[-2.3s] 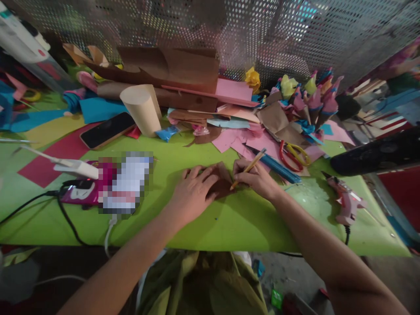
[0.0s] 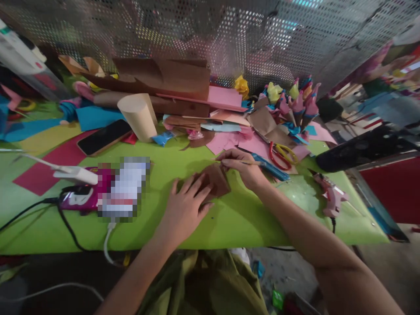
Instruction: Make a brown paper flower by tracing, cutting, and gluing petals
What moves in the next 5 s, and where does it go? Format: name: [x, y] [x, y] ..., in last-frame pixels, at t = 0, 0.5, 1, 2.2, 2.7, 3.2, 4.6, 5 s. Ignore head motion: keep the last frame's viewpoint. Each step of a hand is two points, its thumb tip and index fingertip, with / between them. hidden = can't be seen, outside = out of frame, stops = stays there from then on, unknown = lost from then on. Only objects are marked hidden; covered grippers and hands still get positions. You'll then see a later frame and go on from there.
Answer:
yellow pencil: [239, 163] [237, 161] [238, 166] [242, 173] [237, 162] [235, 165] stops
left hand: [210, 201]/[212, 186] [211, 202]/[212, 186] [213, 206]/[213, 189] [206, 199]/[212, 186] [202, 197]/[212, 187] [203, 198]/[213, 187] [203, 197]/[205, 192] [203, 197]/[205, 191]
right hand: [221, 158]/[221, 161] [220, 162]/[223, 164] [219, 166]/[225, 169] [230, 181]/[233, 182] [224, 165]/[226, 163] [219, 167]/[222, 166] [218, 166]/[221, 166] [218, 169]/[222, 170]

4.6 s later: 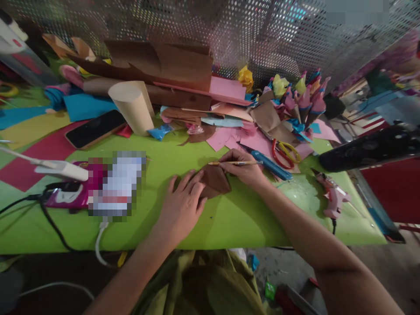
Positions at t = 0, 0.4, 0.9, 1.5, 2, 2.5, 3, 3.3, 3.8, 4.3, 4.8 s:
yellow pencil: [235, 163] [236, 165] [240, 178] [233, 164] [236, 171] [238, 175] [230, 168] [230, 168] [235, 178] [229, 169] [229, 171]
right hand: [218, 164]/[221, 164] [219, 167]/[222, 167] [225, 190]/[227, 190] [216, 165]/[220, 165] [218, 177]/[221, 178] [222, 180]/[225, 181] [212, 168]/[216, 169] [213, 169]/[216, 170] [218, 186]/[220, 186] [213, 173]/[216, 172] [211, 173]/[215, 175]

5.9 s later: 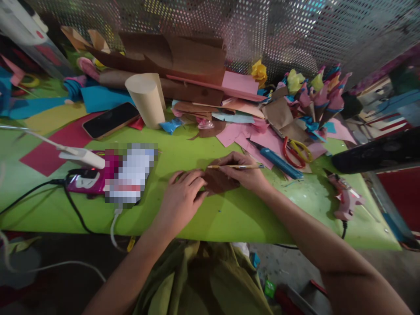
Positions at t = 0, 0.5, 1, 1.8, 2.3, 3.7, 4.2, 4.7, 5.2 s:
yellow pencil: [236, 166] [240, 175] [235, 170] [238, 177] [239, 179] [253, 164] [262, 162] [235, 172] [244, 171]
left hand: [203, 190]/[206, 188] [201, 190]/[205, 190] [200, 190]/[204, 190] [199, 189]/[203, 190] [200, 189]/[207, 186] [199, 191]/[216, 185] stops
right hand: [218, 167]/[221, 167] [220, 182]/[224, 184] [218, 172]/[222, 172] [219, 182]/[222, 184] [222, 186]/[226, 187] [237, 162]/[238, 164] [241, 158]/[243, 161] [217, 172]/[220, 173] [227, 169]/[229, 171]

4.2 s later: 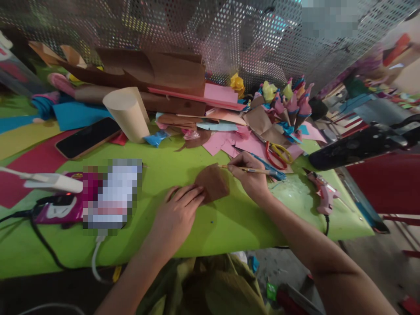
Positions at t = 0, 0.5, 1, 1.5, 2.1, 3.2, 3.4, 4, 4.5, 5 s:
yellow pencil: [248, 170] [224, 182] [232, 179] [246, 170] [251, 171] [242, 174] [246, 169] [225, 184] [229, 185] [247, 170]
left hand: [192, 206]/[208, 195] [194, 206]/[207, 198] [193, 206]/[207, 197] [194, 205]/[207, 195] [200, 208]/[207, 197] [201, 208]/[208, 198] [200, 208]/[209, 198] [201, 213]/[208, 206] stops
right hand: [229, 167]/[230, 170] [206, 183]/[209, 183] [216, 178]/[218, 180] [230, 171]/[231, 174] [233, 168]/[235, 171] [226, 177]/[228, 178] [233, 172]/[233, 174] [207, 189]/[210, 189] [212, 187]/[213, 189] [235, 174]/[236, 175]

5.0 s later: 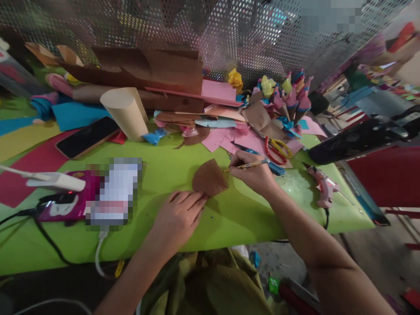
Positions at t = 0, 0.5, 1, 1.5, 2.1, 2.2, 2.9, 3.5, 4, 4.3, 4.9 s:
yellow pencil: [245, 165] [227, 181] [223, 189] [236, 181] [258, 177] [257, 183] [231, 194] [261, 180] [230, 198] [231, 198] [258, 180]
left hand: [200, 207]/[208, 199] [201, 217]/[206, 202] [201, 222]/[205, 203] stops
right hand: [234, 170]/[235, 171] [210, 185]/[212, 184] [205, 191]/[208, 193] [220, 183]/[220, 185] [238, 173]/[240, 176] [233, 178]/[236, 181] [214, 195]/[215, 197] [238, 177]/[240, 181] [210, 202]/[213, 204] [213, 199]/[214, 202] [240, 180]/[241, 183]

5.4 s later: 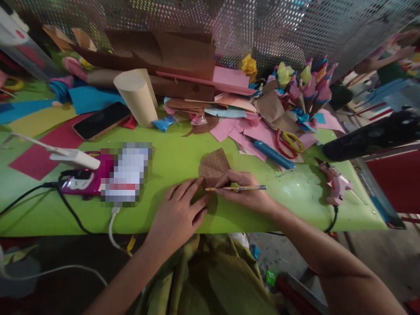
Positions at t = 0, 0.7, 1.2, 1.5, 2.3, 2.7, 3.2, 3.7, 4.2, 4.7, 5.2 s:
yellow pencil: [236, 188] [240, 185] [256, 174] [263, 169] hidden hidden hidden hidden [276, 159] [276, 159] hidden
small brown paper petal: [215, 168] [215, 168] [215, 168] [215, 168] [215, 167] [215, 165] [230, 152] [221, 138] [236, 127] [225, 134] [226, 130]
left hand: [203, 207]/[212, 194] [203, 206]/[211, 191] [202, 206]/[208, 190] [202, 205]/[209, 190] [211, 163]/[206, 147] [212, 160]/[212, 152] [237, 123]/[226, 129] [210, 116]/[208, 112] [230, 137]/[246, 97] [230, 137]/[224, 133] [231, 128]/[224, 121]
right hand: [216, 190]/[217, 193] [222, 186]/[224, 190] [238, 175]/[239, 178] [245, 171]/[246, 173] [251, 153]/[241, 138] [252, 148]/[242, 139] [246, 151]/[245, 153] [246, 122]/[240, 117] [249, 129]/[243, 125] [241, 133]/[236, 138] [240, 135]/[233, 132]

